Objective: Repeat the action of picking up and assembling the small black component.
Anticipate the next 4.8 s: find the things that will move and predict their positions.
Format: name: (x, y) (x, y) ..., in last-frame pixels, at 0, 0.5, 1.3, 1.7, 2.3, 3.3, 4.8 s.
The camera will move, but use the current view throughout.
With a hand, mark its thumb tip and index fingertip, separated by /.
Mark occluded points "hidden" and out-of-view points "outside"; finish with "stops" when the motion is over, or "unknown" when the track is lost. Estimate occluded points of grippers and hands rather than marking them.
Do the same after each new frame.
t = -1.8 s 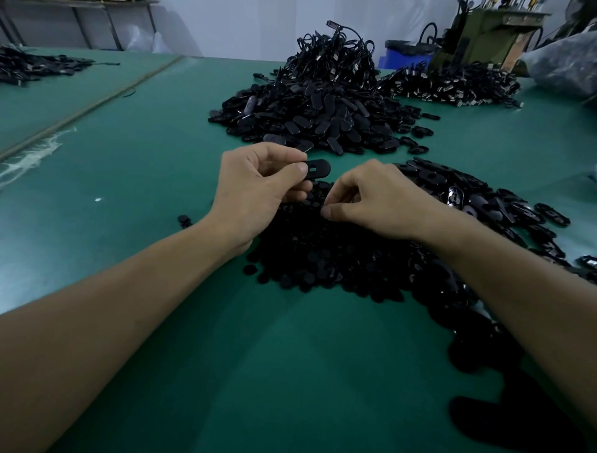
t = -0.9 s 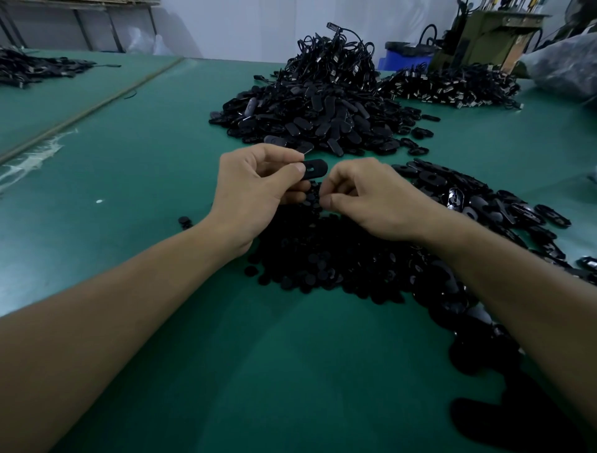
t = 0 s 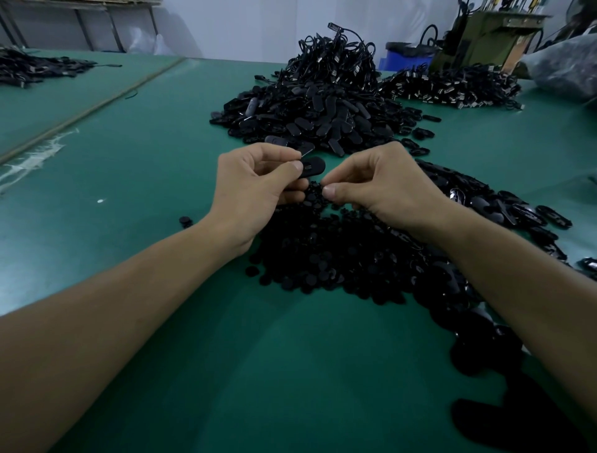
black oval plastic shell: (309, 167) (308, 168) (315, 168) (313, 170) (314, 177) (316, 171) (256, 164)
left hand: (299, 167)/(298, 163) (298, 167)/(298, 162) (309, 173)/(308, 163) (315, 178)/(315, 166) (316, 186)/(323, 171) (316, 178)/(314, 164) (274, 158)/(266, 151)
right hand: (324, 190)/(323, 187) (324, 179)/(326, 181) (328, 173)/(325, 169) (326, 176)/(324, 171) (335, 180)/(329, 178) (326, 176)/(324, 169) (420, 176)/(394, 165)

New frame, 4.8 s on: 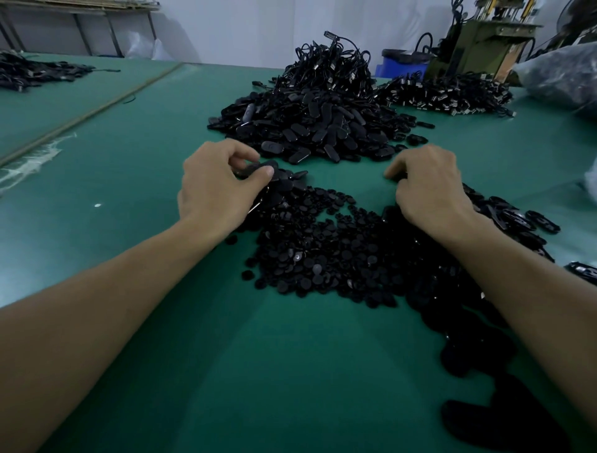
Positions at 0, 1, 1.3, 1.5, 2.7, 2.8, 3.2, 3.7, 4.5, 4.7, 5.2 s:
black oval plastic shell: hidden (316, 179) (320, 185) (318, 187) (303, 177) (303, 177) (303, 178) (300, 176) (308, 179) (313, 178) (309, 174)
small round black button: hidden hidden hidden hidden hidden hidden (320, 191) (319, 191) (315, 180) hidden hidden
left hand: (270, 164)/(262, 157) (310, 183)/(306, 175) (306, 184)/(311, 174) (305, 185)/(309, 179) (293, 178)/(293, 173) (293, 177)/(293, 172) (294, 178)/(294, 173) (291, 175)/(291, 172) (306, 181)/(307, 173) (303, 179)/(305, 172) (299, 176)/(298, 170)
right hand: (413, 182)/(388, 171) (325, 185)/(323, 180) (330, 182)/(326, 179) (328, 183)/(325, 179) (317, 202)/(313, 205) (316, 195)/(316, 202) (319, 199)/(318, 189) (320, 192)/(322, 189) (319, 182)/(313, 178) (326, 169)/(313, 161) (321, 172)/(320, 167)

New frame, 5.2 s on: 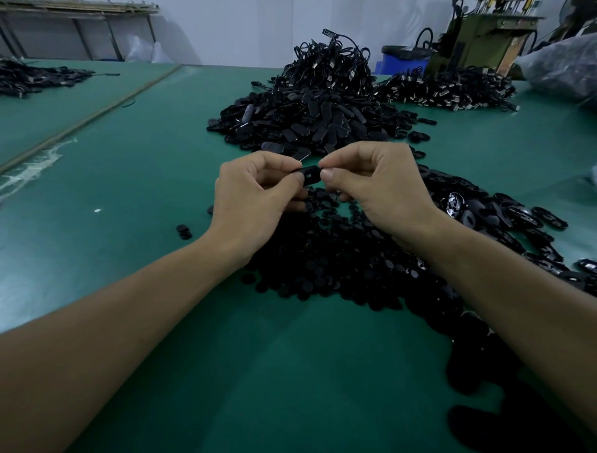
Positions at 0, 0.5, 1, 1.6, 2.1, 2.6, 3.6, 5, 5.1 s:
black oval plastic shell: (310, 175) (310, 175) (307, 176) (302, 175) (300, 176) (309, 178) (313, 180) (245, 175) hidden
left hand: (299, 176)/(298, 171) (306, 179)/(306, 173) (309, 182)/(310, 172) (304, 179)/(305, 172) (303, 180)/(303, 174) (305, 182)/(303, 171) (313, 189)/(310, 178) (266, 168)/(262, 166) (265, 163)/(266, 164)
right hand: (322, 172)/(321, 167) (320, 174)/(320, 170) (320, 178)/(320, 176) (314, 178)/(309, 172) (312, 181)/(308, 175) (318, 180)/(320, 164) (321, 184)/(325, 181) (400, 190)/(392, 187) (403, 186)/(389, 179)

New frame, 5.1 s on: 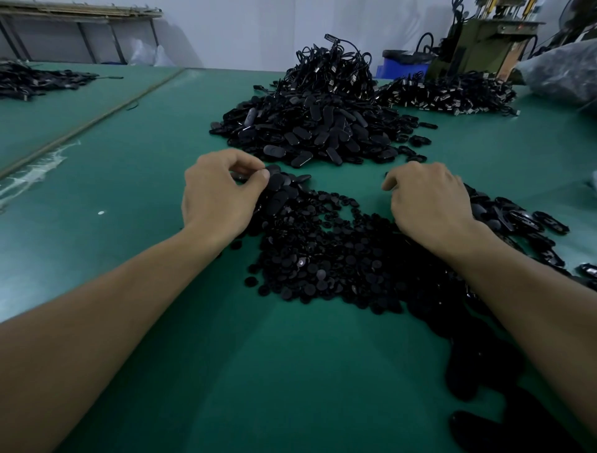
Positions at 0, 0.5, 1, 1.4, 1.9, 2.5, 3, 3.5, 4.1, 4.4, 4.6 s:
black oval plastic shell: hidden hidden (321, 180) (310, 184) (307, 184) (312, 182) (314, 179) (309, 180) (315, 182) stops
small round black button: hidden hidden hidden hidden (324, 194) (325, 173) hidden hidden hidden hidden hidden
left hand: (267, 167)/(268, 168) (317, 175)/(320, 168) (308, 175)/(308, 166) (301, 181)/(304, 170) (300, 182)/(301, 175) (308, 185)/(308, 175) (316, 186)/(314, 174) (314, 186)/(312, 175) (314, 188)/(311, 176) stops
right hand: (404, 190)/(390, 182) (323, 190)/(330, 157) (330, 180)/(327, 172) (320, 221)/(323, 217) (321, 204)/(330, 196) (324, 179)/(329, 172) (322, 177)/(328, 167) (320, 180)/(318, 174) (323, 187)/(321, 178) (324, 189)/(326, 183) (325, 189)/(327, 182)

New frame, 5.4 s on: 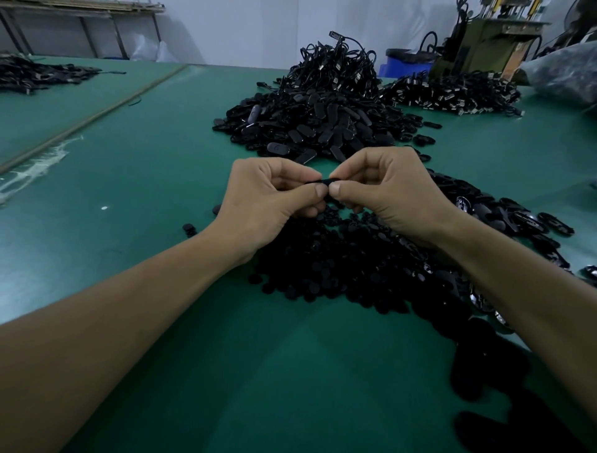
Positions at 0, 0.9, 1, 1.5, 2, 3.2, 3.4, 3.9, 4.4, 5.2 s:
black oval plastic shell: (326, 184) (325, 185) (324, 185) (276, 160) (259, 172) hidden hidden hidden hidden hidden
black oval plastic shell: hidden hidden hidden hidden hidden (324, 169) (324, 171) (325, 171) (325, 169) (310, 170)
left hand: (323, 193)/(317, 185) (321, 196)/(318, 187) (321, 196)/(318, 187) (278, 158)/(279, 145) (274, 164)/(272, 160) (320, 173)/(323, 160) (320, 172)/(319, 161) (324, 176)/(319, 168) (306, 167)/(315, 160) (323, 169)/(320, 161)
right hand: (330, 189)/(333, 185) (330, 189)/(325, 186) (329, 189)/(324, 185) (394, 194)/(399, 199) (391, 173)/(406, 189) (333, 172)/(329, 161) (335, 166)/(332, 165) (330, 173)/(327, 167) (341, 171)/(330, 161) (326, 214)/(331, 217)

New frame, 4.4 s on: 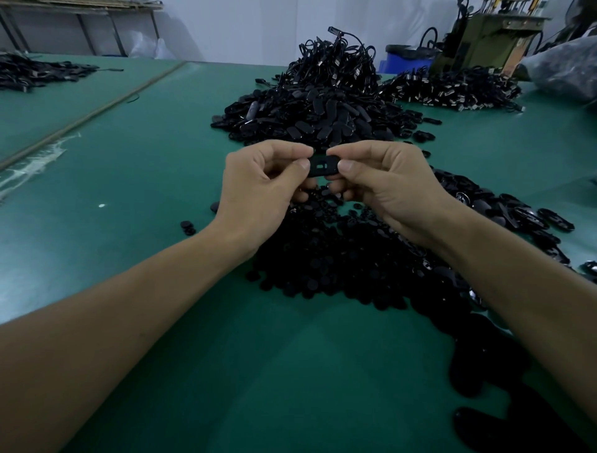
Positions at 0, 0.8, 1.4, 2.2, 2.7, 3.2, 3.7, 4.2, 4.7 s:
black oval plastic shell: (323, 165) (308, 167) (305, 171) (316, 169) (315, 170) (308, 171) (315, 177) (318, 182) (315, 183)
small round black button: hidden hidden (329, 179) (324, 166) hidden hidden hidden hidden hidden
left hand: (303, 163)/(312, 156) (320, 166)/(317, 157) (296, 161)/(294, 151) (312, 174)/(314, 161) (320, 179)/(319, 160) (311, 178)/(321, 163) (317, 183)/(311, 160) (322, 191)/(314, 173) (315, 191)/(310, 175)
right hand: (338, 167)/(327, 158) (324, 211)/(329, 214) (333, 181)/(323, 176) (326, 168)/(326, 163) (328, 168)/(325, 166) (321, 172)/(313, 164) (326, 180)/(326, 164) (327, 187)/(330, 183) (325, 187)/(320, 184)

